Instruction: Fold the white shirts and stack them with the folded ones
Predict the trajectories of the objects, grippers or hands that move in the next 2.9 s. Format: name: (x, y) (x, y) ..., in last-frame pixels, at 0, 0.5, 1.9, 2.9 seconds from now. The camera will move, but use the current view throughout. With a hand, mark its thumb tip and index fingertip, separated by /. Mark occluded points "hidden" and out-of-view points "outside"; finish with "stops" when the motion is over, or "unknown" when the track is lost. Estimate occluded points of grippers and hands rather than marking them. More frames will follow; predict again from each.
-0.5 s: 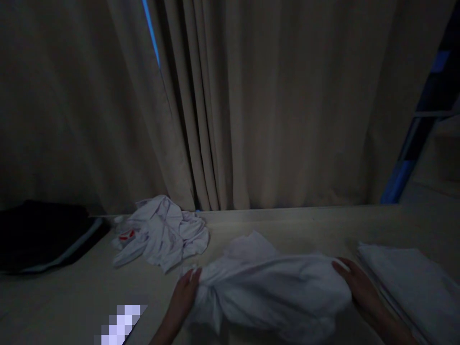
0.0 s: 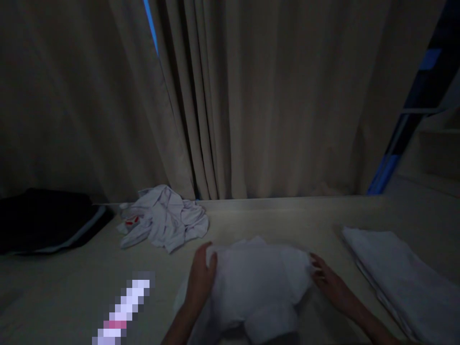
white collared button-up shirt: (255, 286) (248, 288) outside outside
left hand: (212, 253)/(210, 244) (209, 332)/(222, 314) (203, 302)/(190, 295) outside/(243, 341)
right hand: (313, 270)/(310, 253) (297, 302)/(289, 291) (298, 292)/(305, 283) outside/(269, 340)

